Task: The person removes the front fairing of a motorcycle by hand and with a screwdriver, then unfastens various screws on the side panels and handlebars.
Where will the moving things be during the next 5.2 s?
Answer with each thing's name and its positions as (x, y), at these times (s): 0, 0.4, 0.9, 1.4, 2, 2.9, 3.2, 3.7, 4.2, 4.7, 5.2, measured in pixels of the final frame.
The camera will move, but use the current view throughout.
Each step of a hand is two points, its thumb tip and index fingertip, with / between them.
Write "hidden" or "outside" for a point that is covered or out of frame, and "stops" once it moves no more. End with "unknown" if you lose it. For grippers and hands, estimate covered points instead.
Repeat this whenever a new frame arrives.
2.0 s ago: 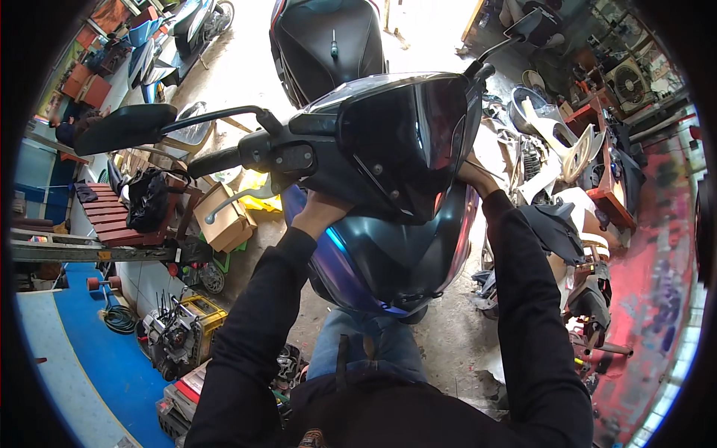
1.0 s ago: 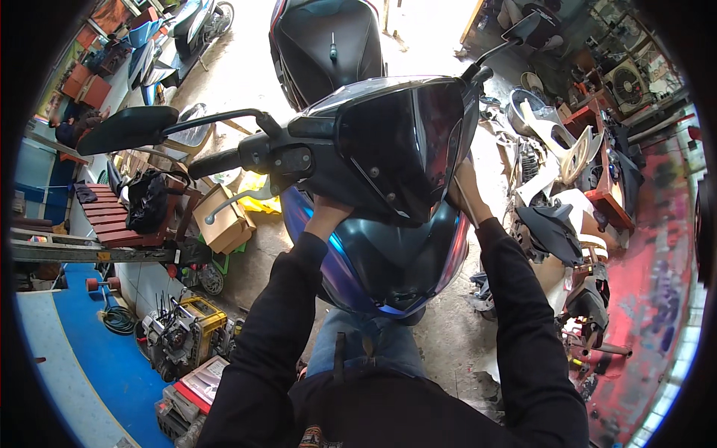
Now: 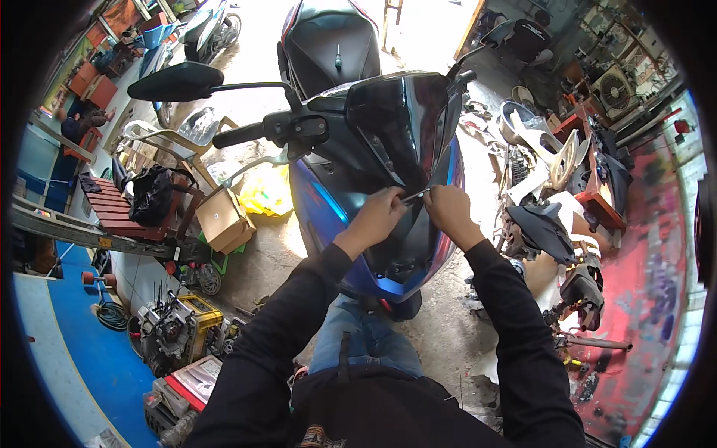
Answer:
black front fairing panel: (401, 237) (395, 230) (393, 229) (399, 230) (395, 230) (398, 227) (396, 228) (399, 228) (428, 223) (405, 232) (389, 257)
silver L-shaped hex key: (414, 196) hidden hidden hidden hidden hidden hidden hidden hidden hidden (355, 226)
left hand: (407, 208)/(403, 192) (362, 193)/(351, 181) (376, 179)/(346, 147) (361, 166)/(348, 144) (356, 172)/(351, 154) (360, 177)/(340, 161) (359, 171)/(341, 144) (363, 169)/(346, 145) (371, 174)/(356, 161) (373, 188)/(361, 170) (356, 244)/(349, 222)
right hand: (428, 197)/(436, 201) (434, 187)/(433, 176) (426, 164)/(424, 153) (429, 161)/(424, 142) (429, 160)/(422, 150) (438, 190)/(446, 196) (443, 185)/(448, 192) (427, 245)/(437, 248) (484, 214)/(483, 227) (442, 252)/(444, 244) (431, 280)/(433, 283)

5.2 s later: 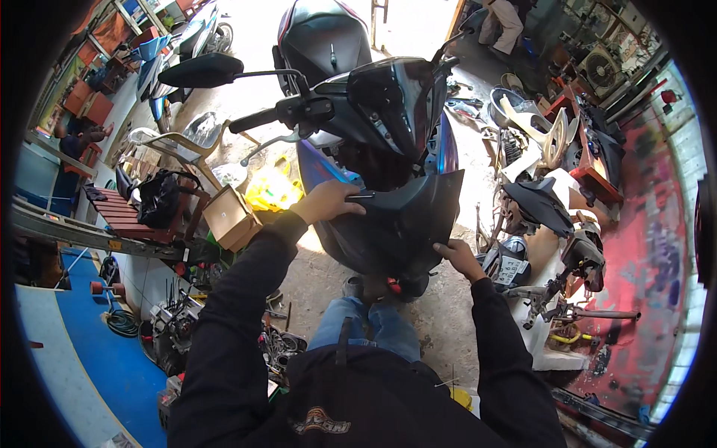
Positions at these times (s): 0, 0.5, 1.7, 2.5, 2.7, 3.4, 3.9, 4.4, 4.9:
black front fairing panel: (394, 224) (319, 267) (268, 296) (268, 301) (284, 289) stops
silver L-shaped hex key: (361, 197) (299, 225) (274, 303) (279, 305) (288, 295) (355, 238) (416, 224) (402, 214) (403, 225)
left hand: (363, 212)/(355, 195) (313, 239)/(304, 223) (283, 301)/(284, 300) (283, 304)/(285, 305) (292, 294)/(296, 292) (363, 245)/(364, 242) (416, 236)/(412, 226) (382, 209)/(380, 185) (359, 217)/(371, 192)
right hand: (436, 246)/(438, 250) (392, 253)/(390, 244) (309, 269)/(305, 267) (300, 285)/(295, 275) (302, 288)/(300, 284) (368, 257)/(364, 240) (416, 254)/(416, 227) (412, 227)/(411, 217) (418, 251)/(421, 237)

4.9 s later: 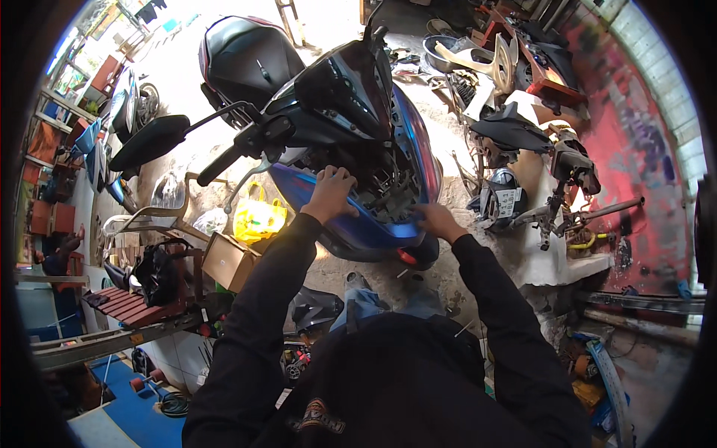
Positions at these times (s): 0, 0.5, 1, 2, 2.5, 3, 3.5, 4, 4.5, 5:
silver L-shaped hex key: (395, 204) (399, 213) (404, 204) (402, 210) (402, 192) (378, 167) (287, 93) (206, 39) (246, 59) (270, 72)
left hand: (353, 215)/(354, 186) (352, 215)/(354, 186) (352, 215)/(353, 187) (352, 213)/(353, 185) (356, 213)/(356, 185) (385, 164)/(384, 162) (298, 54)/(312, 62) (203, 49)/(205, 54) (274, 83)/(275, 73) (280, 80)/(278, 75)
right hand: (418, 222)/(415, 208) (411, 218)/(407, 207) (411, 215)/(409, 206) (406, 215)/(406, 206) (405, 199)/(404, 192) (390, 185)/(387, 178) (319, 113)/(317, 103) (232, 66)/(235, 62) (251, 79)/(253, 70) (262, 87)/(263, 76)

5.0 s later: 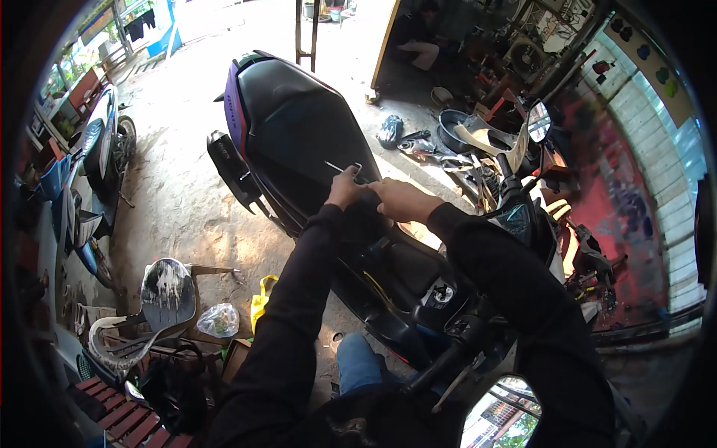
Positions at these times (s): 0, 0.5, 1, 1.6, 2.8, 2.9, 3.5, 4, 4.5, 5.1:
silver L-shaped hex key: (356, 168) (411, 194) (544, 271) hidden hidden (479, 323) hidden hidden (475, 314) (475, 312)
dark green-handled screwdriver: (352, 176) (452, 183) hidden hidden (514, 337) (516, 335) (525, 327) (521, 326) (517, 331) (517, 335)
left hand: (374, 186)/(364, 174) (455, 197)/(452, 193) (539, 305)/(527, 275) (553, 305)/(553, 293) (486, 333)/(478, 327) (487, 333)/(478, 321) (483, 342)/(471, 319) (482, 338)/(470, 317) (474, 325)/(468, 321) (471, 329)/(471, 319)
right hand: (386, 211)/(378, 189) (452, 195)/(452, 180) (567, 276)/(567, 255) (563, 305)/(564, 287) (523, 337)/(515, 331) (524, 333)/(516, 327) (531, 326)/(524, 325) (527, 324)/(521, 321) (525, 330)/(516, 323) (529, 330)/(518, 325)

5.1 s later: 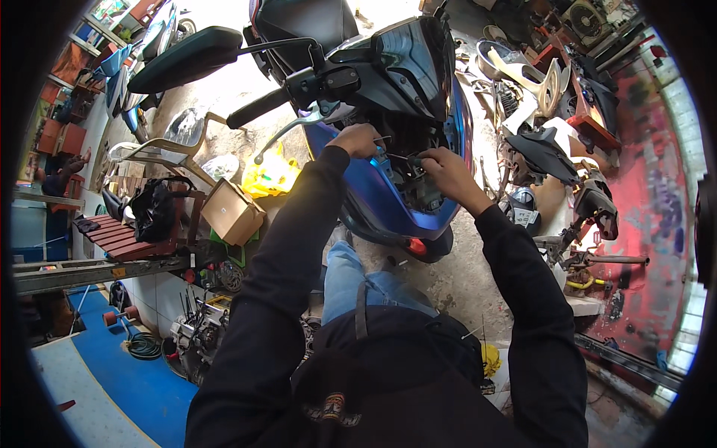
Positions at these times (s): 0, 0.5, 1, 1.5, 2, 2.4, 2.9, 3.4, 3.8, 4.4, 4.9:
dark green-handled screwdriver: (410, 159) (416, 159) (425, 158) (418, 151) (421, 152) (433, 162) (436, 174) (428, 173) (434, 176) (429, 173) (421, 167)
right hand: (428, 160)/(422, 158) (429, 161)/(425, 156) (438, 160)/(433, 159) (431, 149)/(428, 151) (432, 151)/(431, 155) (447, 163)/(443, 164) (449, 175)/(444, 173) (443, 179)/(439, 175) (448, 181)/(443, 176) (443, 177)/(440, 172) (437, 176)/(430, 178)

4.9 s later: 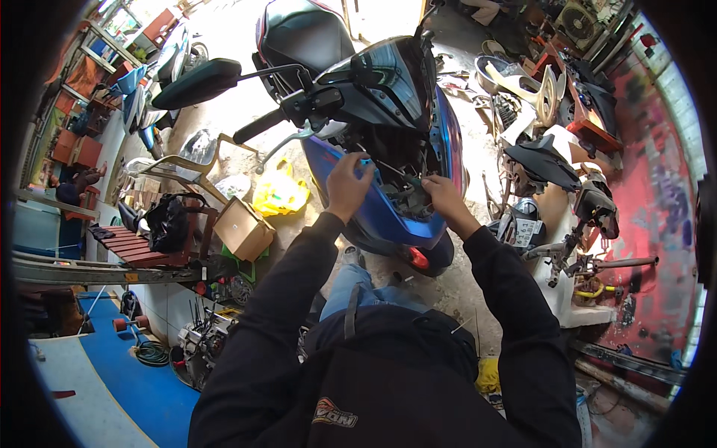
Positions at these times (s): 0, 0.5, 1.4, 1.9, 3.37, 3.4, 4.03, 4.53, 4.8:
dark green-handled screwdriver: (406, 176) (399, 147) (382, 140) (392, 140) (412, 109) (412, 108) (343, 62) (342, 71) hidden
left hand: (370, 169)/(365, 157) (304, 139)/(274, 101) (287, 130)/(263, 104) (302, 139)/(282, 135) (328, 144)/(312, 137) (328, 143)/(313, 135) (305, 99)/(308, 79) (328, 85)/(343, 81) (326, 85)/(344, 83)
right hand: (421, 183)/(416, 185) (400, 162)/(404, 141) (393, 159)/(391, 123) (406, 152)/(402, 112) (379, 111)/(381, 116) (379, 111)/(381, 115) (333, 80)/(335, 73) (330, 78)/(335, 74) (304, 87)/(312, 74)

